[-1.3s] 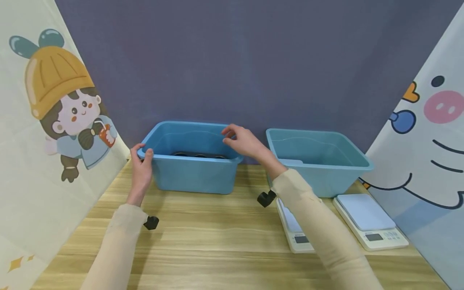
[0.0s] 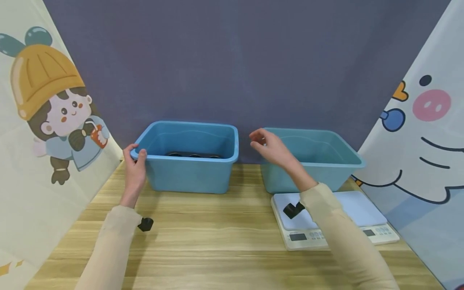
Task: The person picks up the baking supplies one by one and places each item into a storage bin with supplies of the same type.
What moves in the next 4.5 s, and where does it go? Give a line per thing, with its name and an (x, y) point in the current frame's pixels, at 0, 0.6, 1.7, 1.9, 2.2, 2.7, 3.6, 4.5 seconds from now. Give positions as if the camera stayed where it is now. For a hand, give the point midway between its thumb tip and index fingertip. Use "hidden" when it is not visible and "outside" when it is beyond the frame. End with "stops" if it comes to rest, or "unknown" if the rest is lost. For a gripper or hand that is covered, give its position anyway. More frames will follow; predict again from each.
right hand: (252, 140) (272, 141) (323, 145) (331, 146) (344, 146) (362, 148) (362, 155) (363, 155)

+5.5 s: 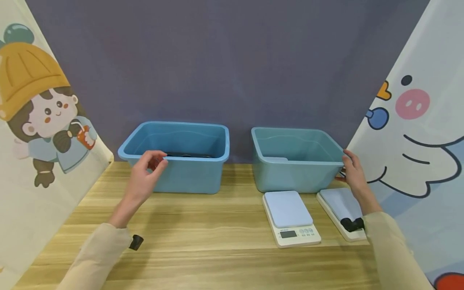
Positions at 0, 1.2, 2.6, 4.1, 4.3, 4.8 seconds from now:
left hand: (167, 159) (231, 184) (270, 194) (275, 205) (275, 206) (273, 202)

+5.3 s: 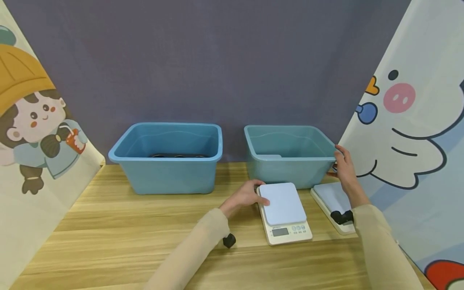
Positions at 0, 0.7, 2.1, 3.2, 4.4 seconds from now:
white digital kitchen scale: (283, 212) (285, 216) (283, 210) (285, 210) (289, 201)
left hand: (270, 195) (272, 197) (274, 191) (276, 191) (278, 181)

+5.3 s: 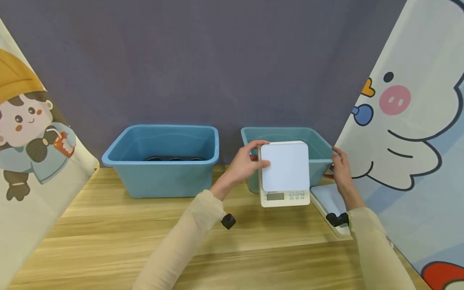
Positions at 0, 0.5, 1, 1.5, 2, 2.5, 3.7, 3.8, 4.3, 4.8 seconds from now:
white digital kitchen scale: (284, 174) (284, 153) (284, 139) (285, 126) (288, 130) (286, 142) (275, 154) stops
left hand: (272, 153) (268, 132) (268, 118) (267, 109) (269, 115) (272, 126) (277, 137) (280, 138) (297, 153) (306, 170)

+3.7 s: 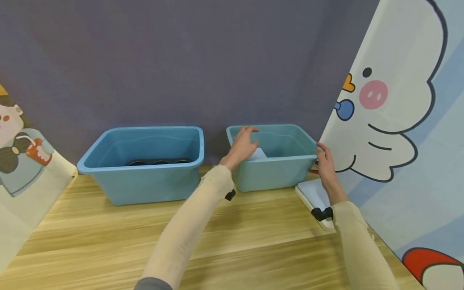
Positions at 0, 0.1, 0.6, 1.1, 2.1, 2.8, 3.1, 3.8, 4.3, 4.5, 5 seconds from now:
white digital kitchen scale: (318, 203) (318, 203) (318, 203) (318, 203) (318, 203) (322, 202) (321, 202) (311, 208) (305, 211) stops
left hand: (261, 136) (264, 137) (281, 150) (290, 168) (307, 189) (315, 197) (312, 200) (296, 200) (288, 198) (286, 199) (284, 206)

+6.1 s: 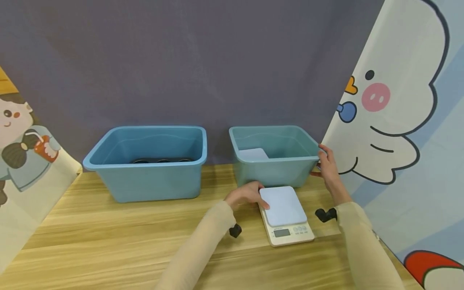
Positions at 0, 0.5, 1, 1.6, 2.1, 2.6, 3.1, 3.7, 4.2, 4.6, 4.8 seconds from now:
white digital kitchen scale: (286, 215) (282, 214) (279, 214) (278, 212) (276, 208) (276, 197) (274, 171) (272, 146) (270, 128) (263, 124) (262, 129)
left hand: (270, 204) (268, 200) (266, 198) (266, 194) (266, 189) (267, 178) (262, 152) (257, 127) (254, 111) (250, 107) (250, 112)

